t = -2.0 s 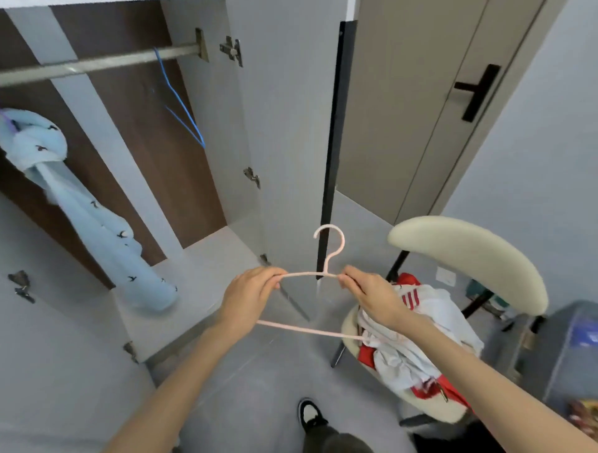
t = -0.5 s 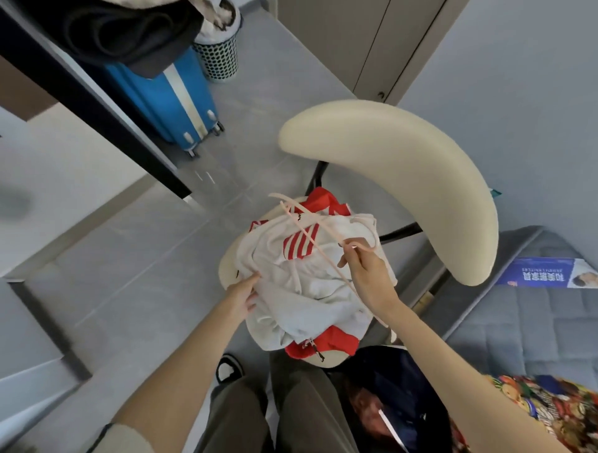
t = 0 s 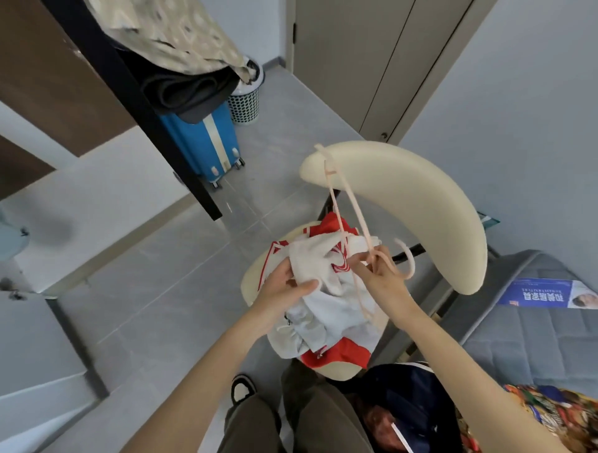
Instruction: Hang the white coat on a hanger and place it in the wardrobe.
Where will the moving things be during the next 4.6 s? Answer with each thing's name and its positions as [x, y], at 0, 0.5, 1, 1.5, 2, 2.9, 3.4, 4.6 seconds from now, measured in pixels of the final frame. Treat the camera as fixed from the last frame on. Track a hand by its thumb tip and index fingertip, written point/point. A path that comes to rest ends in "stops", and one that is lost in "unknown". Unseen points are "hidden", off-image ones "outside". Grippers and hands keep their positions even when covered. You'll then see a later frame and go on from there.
pink plastic hanger: [363, 243] [387, 305] outside outside outside [199, 156] [271, 237] [128, 257]
white zip coat with red stripes: [322, 294] [312, 352] outside outside outside outside [122, 399] outside
left hand: [319, 281]/[310, 257] [341, 399]/[351, 365] [357, 366]/[361, 300] [411, 384]/[462, 370] [309, 235]/[300, 247] outside outside/[15, 208] outside
right hand: [349, 259]/[357, 269] [360, 307]/[381, 305] outside outside [579, 283]/outside [127, 190]/[188, 180] [214, 165]/[225, 209] [38, 73]/[68, 241]

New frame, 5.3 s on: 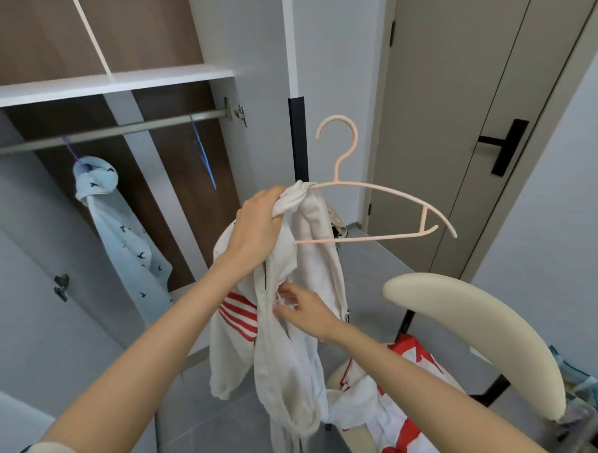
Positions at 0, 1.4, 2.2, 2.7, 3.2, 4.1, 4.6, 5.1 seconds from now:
pink plastic hanger: [338, 204] [318, 209] [300, 191] [257, 195] [244, 196] [233, 205] [244, 254] [280, 255]
white zip coat with red stripes: [278, 313] [295, 331] [264, 306] [260, 324] [273, 305] [263, 329] [268, 318] [290, 335]
left hand: [275, 205]/[286, 196] [274, 222]/[276, 222] [255, 204]/[253, 210] [210, 213]/[212, 222] [198, 217]/[194, 218] [186, 227]/[185, 223] [199, 261]/[204, 246] [238, 253]/[243, 241]
right hand: [273, 307]/[273, 291] [307, 243]/[310, 238] [300, 292]/[315, 273] [336, 270]/[336, 284] [339, 246]/[328, 247] [343, 315]/[347, 311] [329, 209]/[364, 231] [307, 210]/[320, 254]

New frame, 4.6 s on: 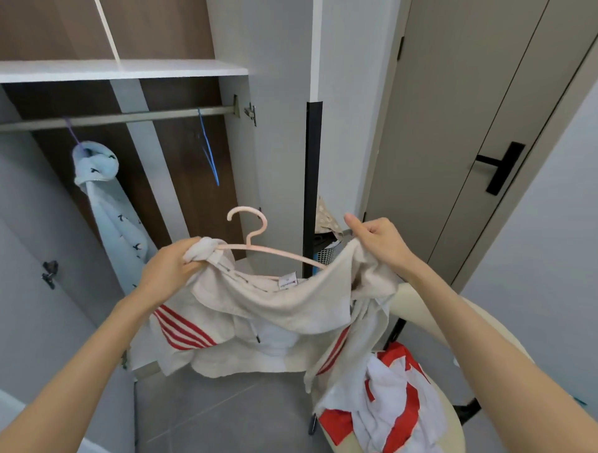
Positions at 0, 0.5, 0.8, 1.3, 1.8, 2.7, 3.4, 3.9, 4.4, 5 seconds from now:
pink plastic hanger: [252, 252] [289, 255] [303, 260] [358, 252] [423, 180] [401, 236] [490, 314] [441, 331] [427, 338] [424, 347]
white zip coat with red stripes: [276, 318] [298, 336] [302, 341] [327, 339] [369, 304] [343, 330] [426, 409] [424, 405] [405, 381] [394, 398]
left hand: [207, 256]/[213, 241] [247, 250]/[253, 239] [262, 258]/[262, 258] [309, 254]/[309, 227] [390, 281]/[372, 260] [324, 231]/[335, 239] [404, 292]/[386, 296] [398, 316]/[393, 316] [387, 318]/[389, 318] [389, 361]/[381, 348]
right hand: [343, 214]/[377, 238] [322, 213]/[334, 257] [307, 251]/[314, 249] [324, 249]/[327, 266] [395, 176]/[399, 197] [443, 248]/[448, 258] [557, 340]/[558, 345] [473, 341]/[470, 339] [449, 343]/[450, 344] [424, 391]/[424, 388]

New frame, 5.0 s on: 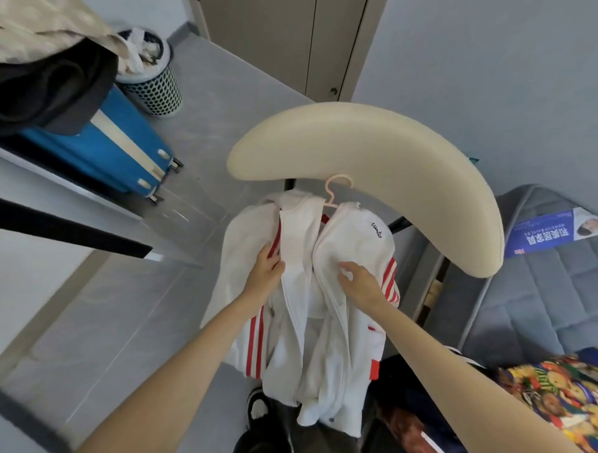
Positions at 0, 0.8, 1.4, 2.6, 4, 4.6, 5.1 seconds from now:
white zip coat with red stripes: [304, 304] [302, 312] [301, 306] [296, 314] stops
left hand: [285, 261]/[269, 239] [296, 344]/[302, 353] [290, 306]/[296, 288] [287, 407]/[290, 405] [302, 414]/[295, 421] [299, 422]/[292, 426] [294, 409]/[292, 418]
right hand: [340, 273]/[339, 263] [378, 359]/[378, 357] [319, 360]/[317, 333] [302, 402]/[300, 406] [310, 420]/[304, 421] [308, 413]/[304, 433] [303, 415]/[304, 409]

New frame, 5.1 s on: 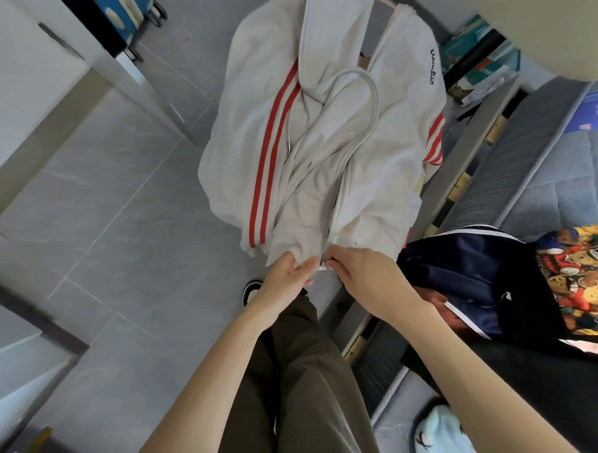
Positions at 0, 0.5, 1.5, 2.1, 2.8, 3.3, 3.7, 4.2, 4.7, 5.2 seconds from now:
pink plastic hanger: [385, 4] [385, 4] [385, 4] [385, 4] outside hidden hidden hidden hidden hidden
white zip coat with red stripes: [327, 140] [319, 147] [308, 156] [312, 149] [393, 77] hidden hidden hidden hidden hidden
left hand: [316, 254]/[313, 264] [318, 284]/[319, 293] [341, 221]/[310, 229] [317, 173]/[303, 178] outside unknown
right hand: [329, 255]/[329, 255] [344, 230]/[344, 232] [362, 86]/[360, 99] [357, 85]/[383, 54] unknown

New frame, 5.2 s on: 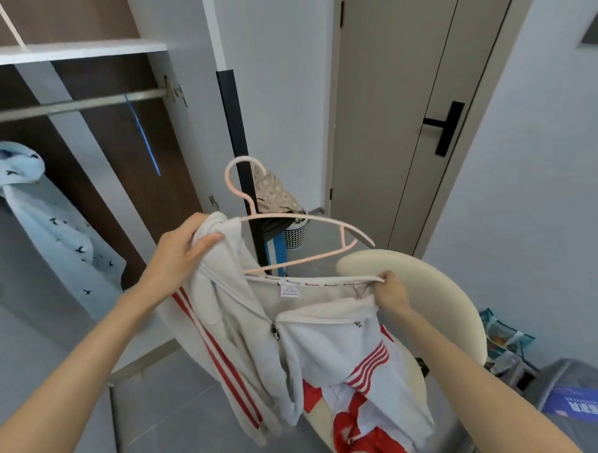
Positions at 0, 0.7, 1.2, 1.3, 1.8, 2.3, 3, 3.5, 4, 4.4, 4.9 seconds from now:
pink plastic hanger: [266, 232] [102, 211] [13, 223] [28, 215] [21, 154] outside outside [12, 196] [19, 154] [31, 143] [32, 127]
white zip coat with red stripes: [285, 332] [156, 311] [31, 331] [38, 318] [16, 240] outside [9, 271] [27, 248] [51, 213] [53, 195] [68, 176]
left hand: [221, 233]/[227, 224] [43, 227]/[44, 223] outside outside outside outside outside outside outside [10, 149]/[2, 157] [22, 134]/[18, 146]
right hand: [377, 284]/[377, 283] [177, 178]/[186, 169] [102, 202]/[115, 213] [84, 196]/[94, 208] [140, 199]/[152, 187] [67, 265]/[57, 263] [110, 211]/[111, 210] [63, 163]/[51, 164] [55, 141]/[54, 138] [64, 135]/[62, 135] [47, 129]/[46, 128]

